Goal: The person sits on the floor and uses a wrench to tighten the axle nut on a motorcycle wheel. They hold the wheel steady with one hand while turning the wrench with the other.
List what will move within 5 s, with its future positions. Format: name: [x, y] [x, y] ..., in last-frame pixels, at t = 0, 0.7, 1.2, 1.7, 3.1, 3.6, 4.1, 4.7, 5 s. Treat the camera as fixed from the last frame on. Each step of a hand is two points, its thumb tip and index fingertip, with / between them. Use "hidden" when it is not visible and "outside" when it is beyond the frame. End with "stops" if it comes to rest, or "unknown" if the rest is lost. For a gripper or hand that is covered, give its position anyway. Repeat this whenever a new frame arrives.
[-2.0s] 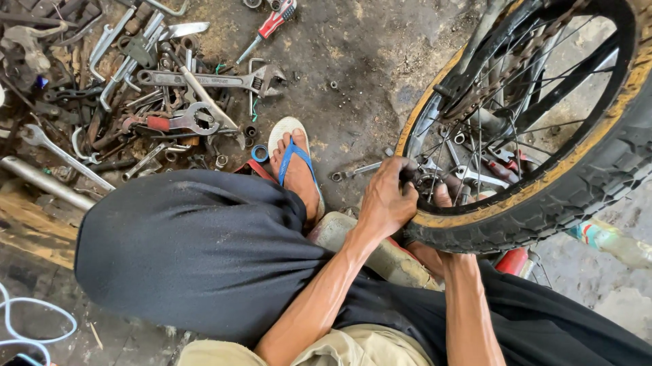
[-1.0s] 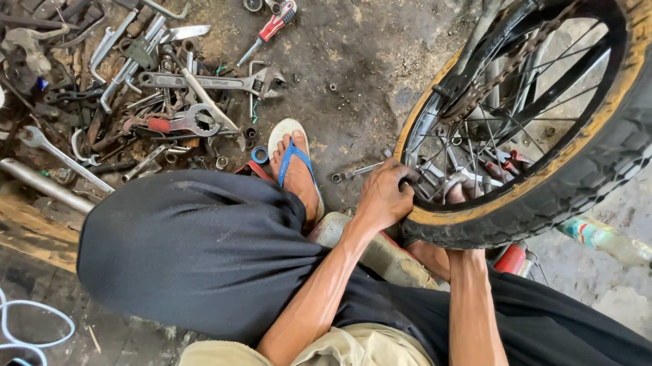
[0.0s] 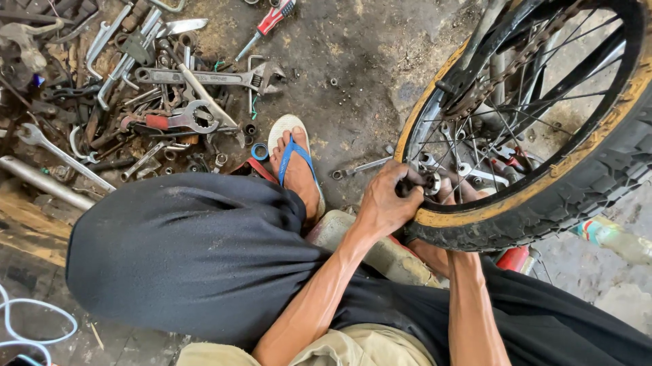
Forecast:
round metal spoke wrench: [431, 183] [429, 182] [447, 182] [426, 173] [427, 177] [443, 186] [426, 178] stops
left hand: [419, 192]/[420, 185] [418, 197]/[423, 192] [401, 180]/[414, 166] [406, 181]/[417, 163] [412, 185]/[421, 181] [405, 187]/[410, 173] [405, 187]/[412, 181] [410, 183]/[410, 179] [406, 186]/[410, 173]
right hand: [460, 172]/[438, 177] [467, 177]/[451, 182] [465, 174]/[453, 179] [433, 172]/[440, 168] [425, 165]/[423, 156] [446, 182]/[439, 172] [434, 174]/[440, 166] [427, 172]/[429, 171] [433, 174]/[429, 174]

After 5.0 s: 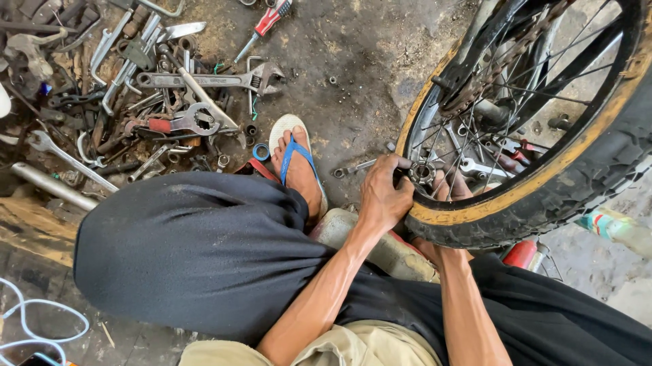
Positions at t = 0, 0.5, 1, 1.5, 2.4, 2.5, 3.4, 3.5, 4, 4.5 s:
round metal spoke wrench: [422, 173] [429, 172] [442, 176] [431, 175] [426, 173] [427, 174] [432, 172] [427, 172] stops
left hand: [405, 183]/[409, 169] [410, 188]/[427, 187] [407, 179]/[416, 162] [413, 181]/[417, 166] [412, 186]/[418, 181] [413, 187]/[422, 185] [403, 180]/[417, 165] [402, 184]/[414, 172] [407, 189]/[417, 176] [406, 190]/[411, 174]
right hand: [431, 170]/[427, 171] [428, 170]/[418, 167] [453, 169]/[433, 169] [427, 177]/[433, 170] [427, 170]/[425, 156] [430, 168]/[431, 156] [435, 171]/[435, 162] [432, 175]/[439, 164] [432, 173]/[441, 164] [439, 178]/[431, 172]

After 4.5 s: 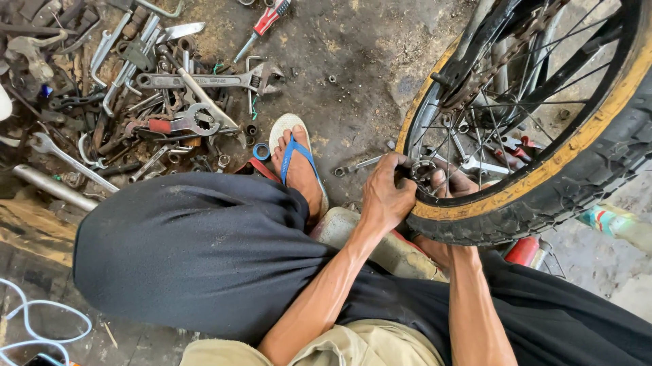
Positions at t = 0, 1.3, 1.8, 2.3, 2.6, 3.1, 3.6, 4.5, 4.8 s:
left hand: [406, 186]/[411, 170] [400, 174]/[412, 161] [406, 176]/[419, 158] [410, 179]/[419, 160] [406, 180]/[416, 163] [406, 175]/[419, 157] [405, 174]/[420, 153] [404, 176]/[418, 167] [404, 175]/[417, 164]
right hand: [439, 174]/[431, 168] [431, 166]/[439, 162] [430, 157]/[435, 157] [426, 153]/[431, 147] [426, 156]/[423, 161] [424, 164]/[427, 159] [423, 168]/[426, 159] [438, 168]/[440, 163] [439, 167]/[439, 163]

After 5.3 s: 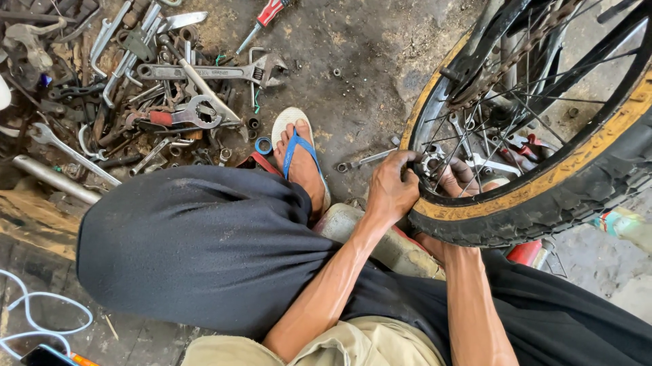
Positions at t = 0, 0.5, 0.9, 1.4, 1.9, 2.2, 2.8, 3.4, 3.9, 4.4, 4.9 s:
round metal spoke wrench: [434, 166] [438, 169] [442, 171] [437, 169] [435, 171] [435, 170] [436, 169] [440, 161] [450, 164] [461, 168] [449, 169]
spoked wheel with yellow-walled tire: [538, 102] [542, 103] [540, 104] [540, 103] [539, 103] [540, 105] [540, 106] [511, 90] [473, 79] [530, 88] [550, 99]
left hand: [409, 175]/[420, 161] [411, 183]/[431, 178] [410, 175]/[422, 160] [409, 174]/[423, 158] [409, 175]/[422, 160] [409, 177]/[424, 162] [408, 178]/[419, 151] [403, 168]/[414, 157] [395, 171]/[400, 165] [413, 173]/[423, 172] [423, 179]/[437, 164]
right hand: [440, 163]/[442, 161] [454, 164]/[446, 157] [453, 169]/[456, 164] [445, 170]/[454, 163] [443, 169]/[452, 162] [443, 165]/[460, 158] [451, 168]/[452, 160] [446, 158]/[441, 161] [446, 165]/[452, 161] [461, 168]/[458, 152] [455, 169]/[455, 160]

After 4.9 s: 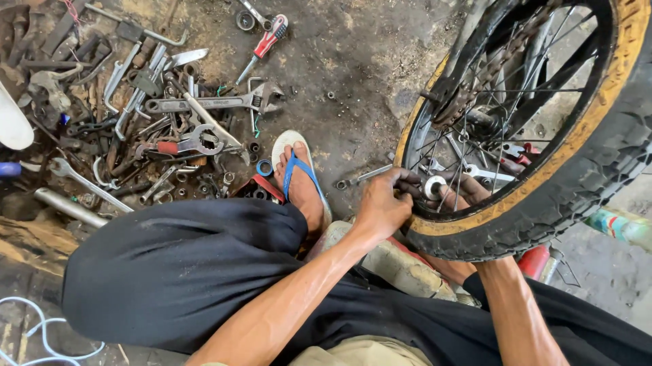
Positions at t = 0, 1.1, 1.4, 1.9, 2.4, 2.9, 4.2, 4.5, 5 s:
left hand: [408, 199]/[421, 184] [420, 184]/[416, 180] [425, 190]/[418, 179] [414, 196]/[409, 185] [422, 197]/[430, 193] [423, 203]/[425, 194] [420, 195]/[427, 178] [423, 202]/[427, 192] [415, 204]/[421, 196]
right hand: [440, 187]/[441, 178] [431, 184]/[440, 172] [432, 181]/[437, 176] [435, 183]/[435, 173] [429, 186]/[428, 173] [447, 186]/[445, 179] [449, 194]/[457, 187] [447, 194]/[454, 186] [448, 188]/[440, 182]

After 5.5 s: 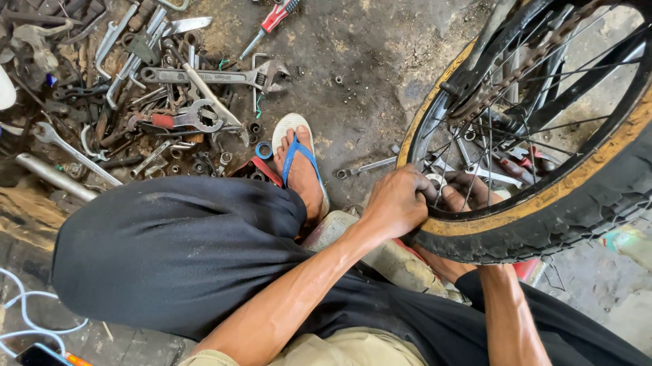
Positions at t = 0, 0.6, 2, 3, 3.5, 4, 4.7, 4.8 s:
round metal spoke wrench: [434, 186] [455, 193] [434, 187] [469, 181] [483, 184] [455, 190] [448, 187] [447, 185]
left hand: [418, 198]/[435, 207] [403, 190]/[423, 174] [419, 197]/[428, 183] [420, 197]/[426, 184] [428, 189]/[432, 182] [423, 185]/[430, 178] stops
right hand: [443, 187]/[445, 178] [452, 194]/[453, 182] [442, 190]/[451, 178] [463, 189]/[464, 181] [457, 180]/[453, 180] [455, 186]/[453, 172] [455, 181]/[459, 174] [456, 178]/[457, 172]

